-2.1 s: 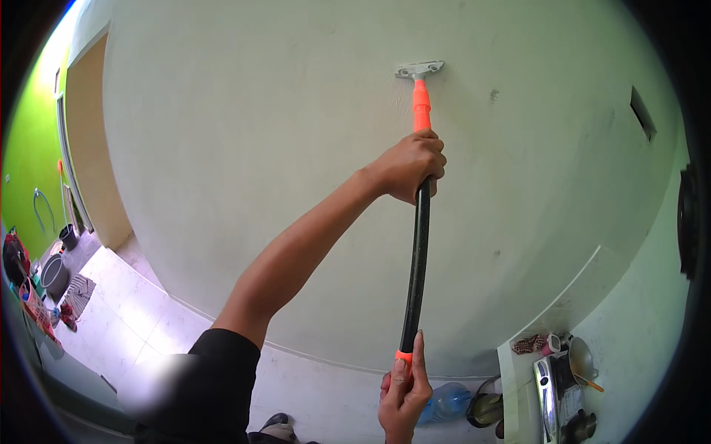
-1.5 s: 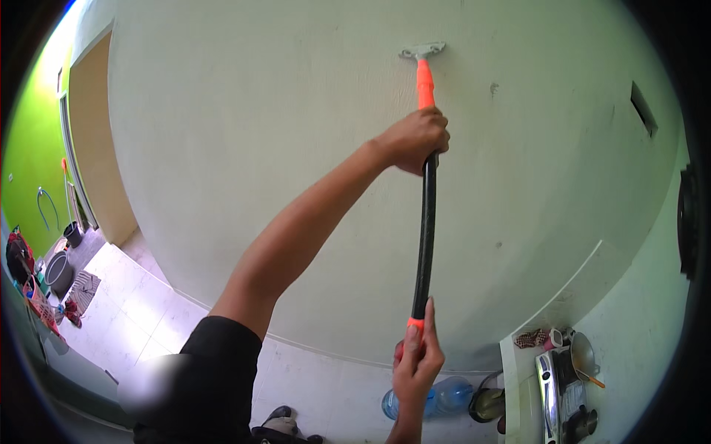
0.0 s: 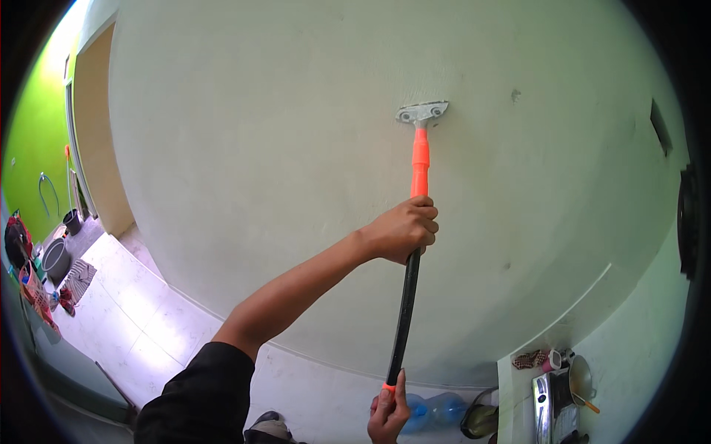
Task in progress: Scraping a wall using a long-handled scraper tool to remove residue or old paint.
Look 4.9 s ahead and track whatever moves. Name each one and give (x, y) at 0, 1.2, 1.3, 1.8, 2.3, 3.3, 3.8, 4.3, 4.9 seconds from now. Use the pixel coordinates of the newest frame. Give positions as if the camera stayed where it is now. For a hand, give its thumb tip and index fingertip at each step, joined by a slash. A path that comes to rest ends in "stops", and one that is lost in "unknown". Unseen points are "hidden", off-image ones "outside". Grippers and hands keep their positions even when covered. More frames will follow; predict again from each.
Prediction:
orange and black long-handled scraper: (414, 251) (414, 262) (416, 262) (411, 278) (398, 283) (407, 268) (413, 254) (379, 243) (382, 228)
left hand: (420, 233)/(411, 233) (417, 253)/(409, 253) (417, 251)/(409, 253) (414, 261)/(407, 264) (401, 268)/(393, 270) (411, 255)/(403, 256) (422, 233)/(414, 232) (384, 216)/(373, 217) (388, 202)/(377, 200)
right hand: (385, 384)/(402, 362) (383, 399)/(400, 378) (381, 401)/(398, 380) (380, 406)/(398, 385) (374, 407)/(388, 387) (371, 389)/(388, 370) (380, 383)/(399, 362) (351, 384)/(370, 361) (349, 379)/(372, 356)

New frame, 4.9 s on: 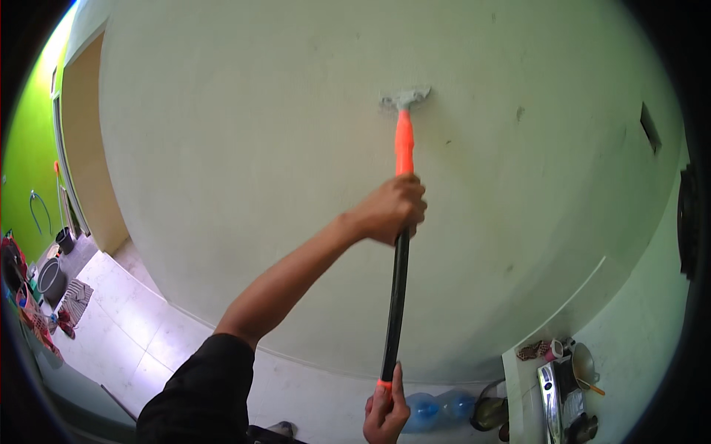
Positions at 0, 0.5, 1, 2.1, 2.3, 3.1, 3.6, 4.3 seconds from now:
orange and black long-handled scraper: (402, 242) (399, 231) (393, 228) (385, 215) (385, 226) (418, 215) (413, 215) (389, 215)
left hand: (405, 217)/(396, 216) (402, 210)/(393, 210) (393, 209)/(385, 210) (391, 188)/(381, 186) (392, 191)/(383, 189) (422, 182)/(413, 177) (414, 189)/(407, 186) (389, 194)/(381, 192)
right hand: (380, 386)/(398, 362) (373, 380)/(391, 355) (369, 380)/(389, 356) (360, 367)/(380, 343) (356, 367)/(379, 341) (392, 371)/(411, 343) (387, 369)/(407, 343) (370, 376)/(389, 350)

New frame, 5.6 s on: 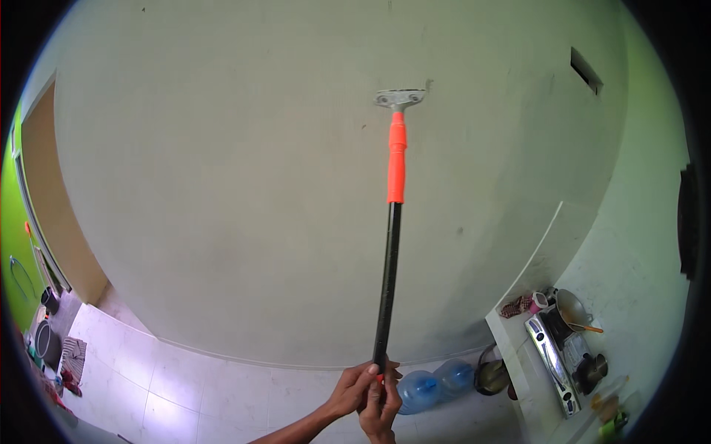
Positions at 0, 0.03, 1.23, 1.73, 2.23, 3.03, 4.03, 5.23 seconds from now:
orange and black long-handled scraper: (392, 239) (399, 241) (430, 228) (420, 237) (422, 220) (437, 211) (437, 181) (423, 232)
left hand: (370, 359)/(388, 359) (375, 362)/(391, 363) (432, 342)/(441, 346) (421, 337)/(424, 352) (424, 325)/(427, 340) (450, 314)/(452, 331) (448, 291)/(448, 310) (423, 329)/(424, 348)
right hand: (369, 377)/(379, 354) (375, 378)/(383, 356) (418, 144)/(413, 148) (407, 136)/(405, 150) (406, 123)/(403, 136) (410, 104)/(411, 121) (404, 76)/(403, 90) (413, 127)/(409, 142)

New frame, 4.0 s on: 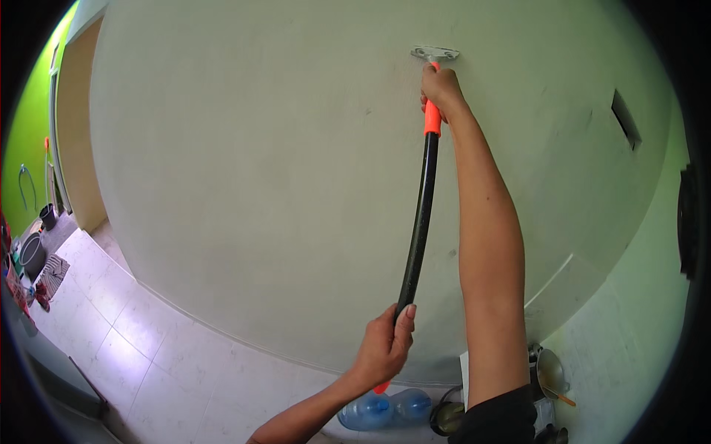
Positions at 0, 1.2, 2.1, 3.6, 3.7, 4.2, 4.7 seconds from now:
orange and black long-handled scraper: (428, 183) (400, 238) (418, 232) (429, 205) (423, 212) (393, 239) (408, 218)
left hand: (405, 311)/(401, 333) (368, 346)/(366, 368) (390, 360)/(387, 372) (404, 336)/(401, 358) (402, 334)/(400, 357) (369, 348)/(367, 365) (379, 333)/(374, 353)
right hand: (423, 70)/(421, 86) (421, 124)/(414, 140) (431, 129)/(419, 146) (435, 89)/(423, 108) (431, 93)/(421, 112) (414, 126)/(404, 146) (419, 101)/(412, 122)

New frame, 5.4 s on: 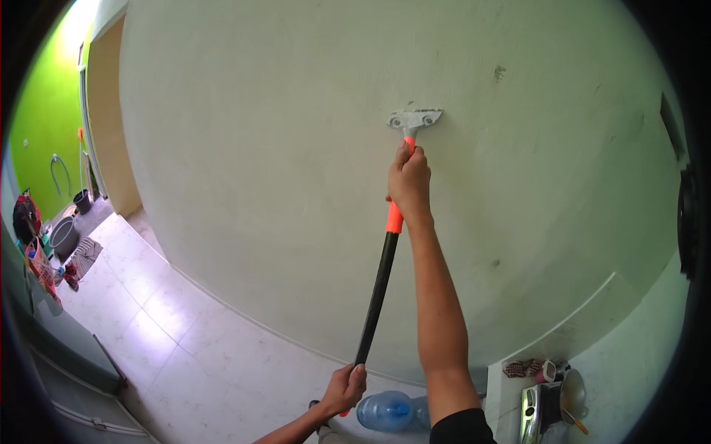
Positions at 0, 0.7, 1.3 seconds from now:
orange and black long-handled scraper: (387, 258) (357, 253) (334, 240)
left hand: (358, 368)/(357, 385) (321, 354)/(318, 374) (275, 347)/(270, 359)
right hand: (403, 142)/(397, 161) (390, 136)/(383, 152) (383, 147)/(365, 154)

